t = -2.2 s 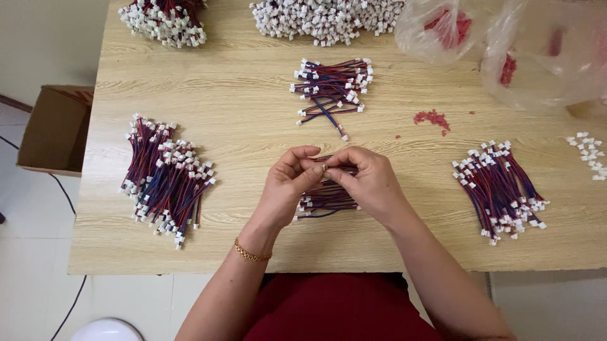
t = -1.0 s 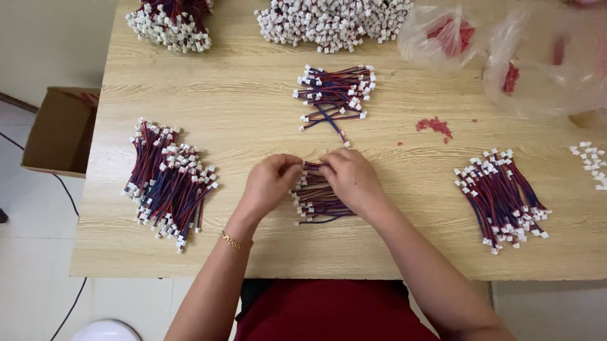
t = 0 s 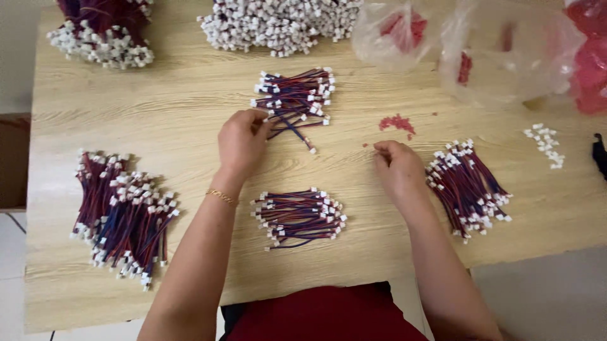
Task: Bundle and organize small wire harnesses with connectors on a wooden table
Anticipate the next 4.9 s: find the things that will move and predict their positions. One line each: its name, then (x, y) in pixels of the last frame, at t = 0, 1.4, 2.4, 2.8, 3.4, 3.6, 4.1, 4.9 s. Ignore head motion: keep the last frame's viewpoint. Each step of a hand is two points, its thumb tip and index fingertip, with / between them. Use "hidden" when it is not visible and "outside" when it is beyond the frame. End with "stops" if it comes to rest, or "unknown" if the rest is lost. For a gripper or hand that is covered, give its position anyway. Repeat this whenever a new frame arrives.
red and blue wire harness with white connectors: (287, 116) (285, 106) (275, 133) (280, 133) (282, 127) (277, 132) (269, 149) (281, 174)
tiny red plastic clip: (365, 145) (383, 139) (380, 134) (388, 148) hidden hidden hidden hidden
left hand: (269, 126)/(266, 117) (260, 108)/(260, 100) (249, 143)/(249, 136) (259, 148)/(254, 138) (259, 141)/(252, 134) (254, 146)/(251, 141) (247, 157)/(244, 152) (270, 174)/(271, 166)
right hand: (377, 159)/(376, 149) (388, 147)/(383, 139) (385, 133)/(387, 133) (392, 154)/(390, 146) (388, 140)/(381, 129) (390, 142)/(385, 134) (371, 153)/(375, 150) (285, 184)/(283, 175)

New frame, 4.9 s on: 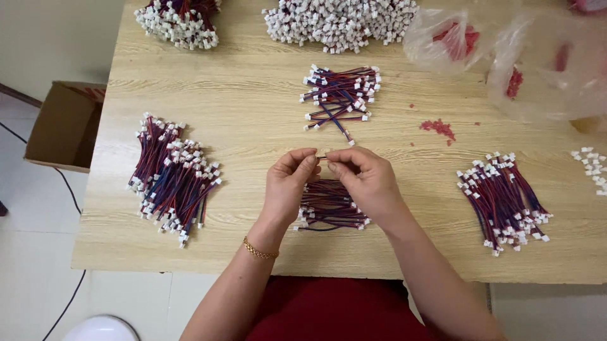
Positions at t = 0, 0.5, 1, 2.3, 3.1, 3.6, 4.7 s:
red and blue wire harness with white connectors: (324, 157) (336, 169) (336, 171) hidden hidden hidden hidden
red and blue wire harness with white connectors: hidden hidden hidden (334, 118) (335, 126) (342, 129) (340, 167)
left hand: (313, 157)/(314, 151) (323, 165)/(318, 151) (322, 168)/(319, 154) (319, 134)/(316, 126) (317, 131)/(319, 126) (320, 129)/(322, 122) (326, 165)/(324, 150)
right hand: (328, 165)/(328, 156) (327, 168)/(327, 162) (325, 172)/(327, 164) (407, 158)/(413, 151) (399, 155)/(398, 147) (371, 156)/(372, 148) (329, 168)/(330, 163)

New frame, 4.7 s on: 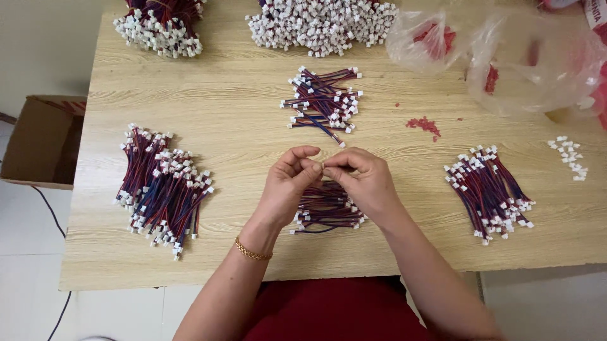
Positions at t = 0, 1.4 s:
left hand: (320, 166)/(317, 151) (288, 125)/(282, 103)
right hand: (324, 169)/(325, 164) (430, 151)/(421, 143)

